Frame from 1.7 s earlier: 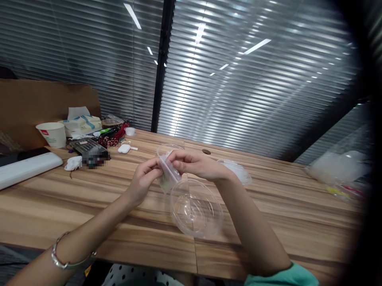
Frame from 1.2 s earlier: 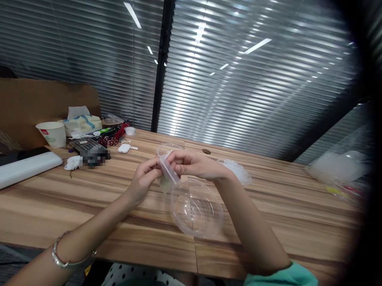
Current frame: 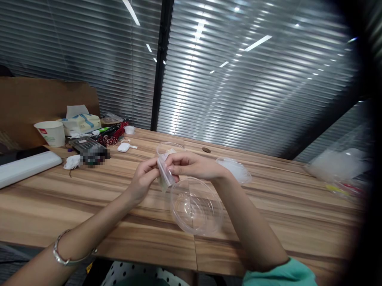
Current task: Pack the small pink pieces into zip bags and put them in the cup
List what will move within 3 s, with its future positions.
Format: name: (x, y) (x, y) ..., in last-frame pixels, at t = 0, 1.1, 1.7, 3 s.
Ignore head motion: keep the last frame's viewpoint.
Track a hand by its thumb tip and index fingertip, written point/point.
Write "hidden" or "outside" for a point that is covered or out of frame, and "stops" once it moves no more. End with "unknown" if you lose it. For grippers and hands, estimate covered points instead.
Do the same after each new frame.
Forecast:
small zip bag with green pieces: (165, 172) (165, 162) (167, 165) (174, 177)
left hand: (165, 169)/(167, 172) (163, 163)/(166, 168) (174, 174)/(165, 159) (180, 186)/(181, 164)
right hand: (168, 170)/(166, 176) (169, 164)/(183, 170) (173, 155)/(183, 169) (189, 217)/(189, 222)

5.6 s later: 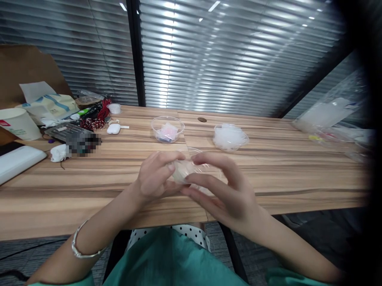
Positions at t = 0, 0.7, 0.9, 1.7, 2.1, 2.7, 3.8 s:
small zip bag with green pieces: (184, 172) (183, 172) (182, 171) (183, 133) (172, 115) (167, 125) (167, 125)
right hand: (188, 190)/(190, 182) (198, 167)/(197, 160) (195, 167)/(194, 152) (199, 130)/(197, 126) (179, 119)/(179, 119) (222, 128)/(221, 124) (244, 126)/(242, 126)

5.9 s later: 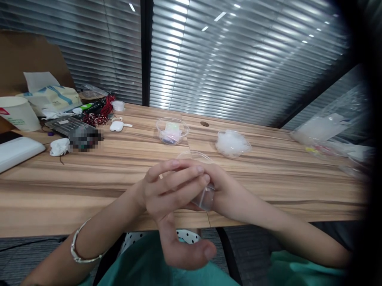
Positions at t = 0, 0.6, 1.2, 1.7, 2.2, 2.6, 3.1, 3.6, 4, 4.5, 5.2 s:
small clear zip bag: (204, 196) (201, 195) (182, 160) (170, 146) (175, 149) (180, 152) (178, 153) (189, 157) stops
right hand: (188, 191)/(165, 164) (191, 181)/(171, 169) (182, 207)/(181, 206) (166, 190)/(160, 190) (163, 196)/(155, 197) (177, 186)/(178, 197) (197, 151)/(190, 163) (199, 142)/(193, 150) (199, 143)/(190, 153) (199, 142)/(190, 152) (202, 145)/(189, 153)

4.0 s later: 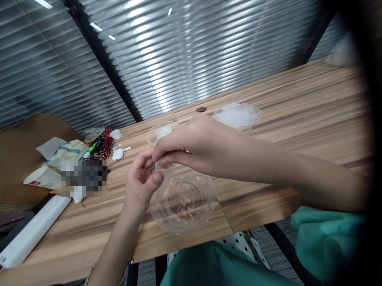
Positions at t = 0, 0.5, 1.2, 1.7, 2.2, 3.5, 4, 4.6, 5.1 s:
left hand: (156, 171)/(161, 151) (155, 170)/(161, 152) (158, 169)/(163, 153) (157, 169)/(162, 153) (158, 169)/(163, 153) (162, 173)/(167, 157) (163, 172)/(167, 158) (164, 174)/(169, 159) (165, 176)/(169, 160)
right hand: (165, 155)/(162, 168) (168, 152)/(164, 165) (176, 151)/(166, 165) (171, 153)/(167, 168) (169, 154)/(171, 167) (171, 156)/(177, 169) (179, 154)/(178, 170) (175, 155)/(172, 169) (182, 151)/(175, 166)

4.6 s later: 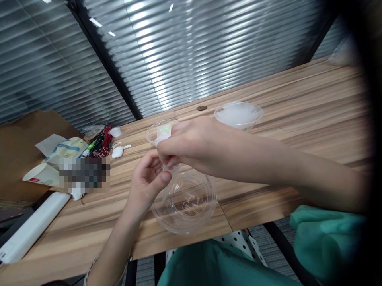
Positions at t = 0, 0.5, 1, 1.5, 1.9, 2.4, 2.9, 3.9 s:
right hand: (175, 152)/(172, 167) (183, 149)/(175, 164) (170, 156)/(176, 165) (174, 160)/(178, 176) (178, 152)/(176, 166) (175, 148)/(155, 172) (175, 142)/(163, 163) (169, 155)/(160, 171)

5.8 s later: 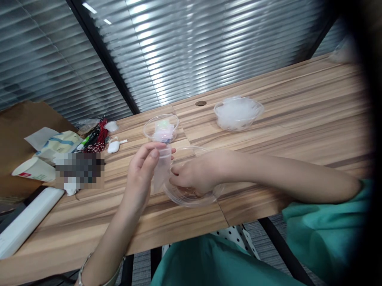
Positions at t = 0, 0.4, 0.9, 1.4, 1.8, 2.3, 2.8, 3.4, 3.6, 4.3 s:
small clear zip bag: (162, 168) (167, 168) (166, 168) (167, 168) (167, 168) (167, 168) (161, 166) (170, 167) (172, 168) (173, 169)
left hand: (155, 147)/(165, 146) (166, 156)/(170, 150) (165, 156)/(169, 150) (165, 156)/(170, 150) (165, 156)/(170, 150) (165, 157)/(170, 151) (157, 151)/(159, 141) (167, 170)/(157, 140) (168, 174)/(160, 145) (167, 174)/(164, 147)
right hand: (198, 190)/(184, 188) (206, 193)/(192, 197) (195, 190)/(200, 198) unknown

